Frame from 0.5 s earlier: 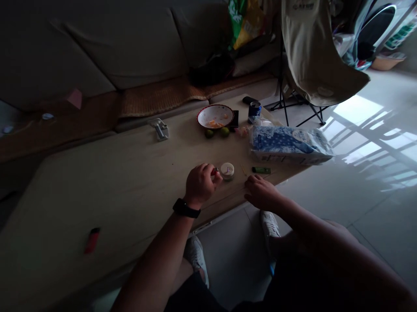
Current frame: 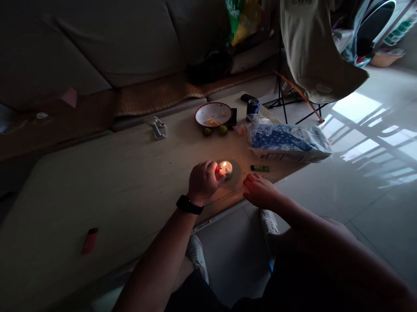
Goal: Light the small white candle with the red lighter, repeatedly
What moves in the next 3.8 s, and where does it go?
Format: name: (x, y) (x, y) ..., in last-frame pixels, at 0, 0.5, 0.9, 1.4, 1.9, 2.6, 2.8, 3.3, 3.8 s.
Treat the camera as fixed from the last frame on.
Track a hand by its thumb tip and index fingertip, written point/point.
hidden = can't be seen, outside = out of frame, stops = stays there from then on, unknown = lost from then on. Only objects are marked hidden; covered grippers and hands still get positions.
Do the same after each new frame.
red lighter: (218, 170) (204, 164) (172, 168) (174, 169) (176, 168) (195, 169) (204, 170) (217, 171) (218, 170)
left hand: (221, 171)/(218, 173) (207, 164)/(207, 168) (172, 165)/(180, 172) (174, 167)/(182, 174) (176, 167)/(184, 174) (200, 169)/(198, 174) (210, 171)/(205, 174) (220, 171)/(216, 174) (222, 170)/(217, 173)

